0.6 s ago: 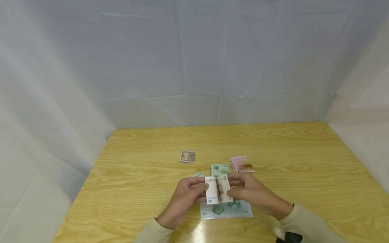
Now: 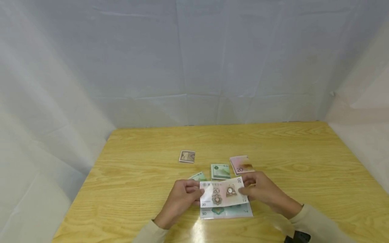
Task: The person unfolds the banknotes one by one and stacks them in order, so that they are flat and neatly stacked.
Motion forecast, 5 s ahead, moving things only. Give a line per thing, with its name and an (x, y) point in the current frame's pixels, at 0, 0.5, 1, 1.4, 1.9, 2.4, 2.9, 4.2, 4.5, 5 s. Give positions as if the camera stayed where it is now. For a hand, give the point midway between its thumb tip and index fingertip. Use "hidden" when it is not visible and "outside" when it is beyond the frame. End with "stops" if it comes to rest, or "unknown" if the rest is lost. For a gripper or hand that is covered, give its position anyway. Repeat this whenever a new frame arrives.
pink 20 banknote: (223, 193) (225, 200) (226, 203) (226, 204) stops
pink 20 banknote: (242, 165) (242, 165) (242, 165) (242, 165) (242, 165) (241, 165) (238, 166) (241, 162) (228, 172) (216, 182)
left hand: (198, 186) (199, 194) (199, 200) (199, 195) (199, 194) (201, 193) (202, 194) (203, 185) (202, 178) (202, 178)
right hand: (232, 186) (236, 195) (236, 198) (237, 197) (241, 180) (241, 167) (240, 167) (243, 163) (231, 173) (219, 182)

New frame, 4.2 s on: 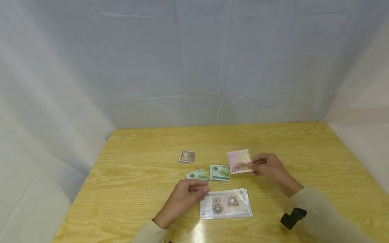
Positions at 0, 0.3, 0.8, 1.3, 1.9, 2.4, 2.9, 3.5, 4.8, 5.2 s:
pink 20 banknote: (240, 161) (227, 172) (216, 181) (213, 183) (215, 186) (221, 188) (224, 194) (224, 202) stops
left hand: (203, 185) (202, 178) (201, 178) (206, 177) (207, 179) (202, 184) (200, 192) (200, 200) (198, 193) (197, 191)
right hand: (242, 163) (230, 173) (219, 182) (210, 185) (209, 186) (223, 184) (232, 193) (234, 199) (230, 178) (223, 169)

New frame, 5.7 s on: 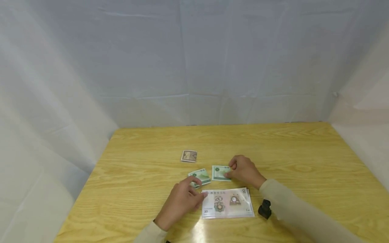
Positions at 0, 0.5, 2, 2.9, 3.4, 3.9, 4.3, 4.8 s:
green 2 banknote: (221, 173) (222, 173) (217, 182) (217, 184) (222, 186) (224, 190) (226, 198) (225, 201)
left hand: (199, 188) (202, 186) (207, 177) (210, 178) (205, 181) (201, 185) (203, 195) (202, 201)
right hand: (221, 170) (224, 167) (216, 177) (211, 181) (224, 181) (233, 186) (235, 195) (235, 199)

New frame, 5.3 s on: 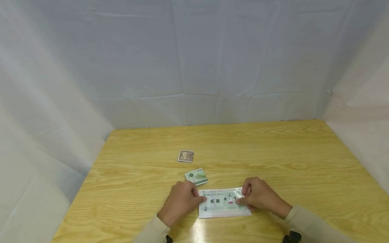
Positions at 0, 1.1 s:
left hand: (196, 197) (188, 177)
right hand: (233, 196) (208, 171)

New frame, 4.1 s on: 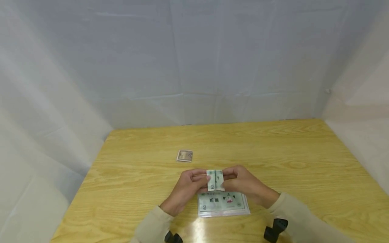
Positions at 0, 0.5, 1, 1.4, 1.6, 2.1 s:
green 2 banknote: (215, 180) (220, 188) (222, 198) stops
left hand: (204, 173) (201, 182) (200, 193) (199, 195) (199, 193) (192, 177)
right hand: (213, 177) (225, 183) (228, 193) (231, 193) (232, 192) (230, 183)

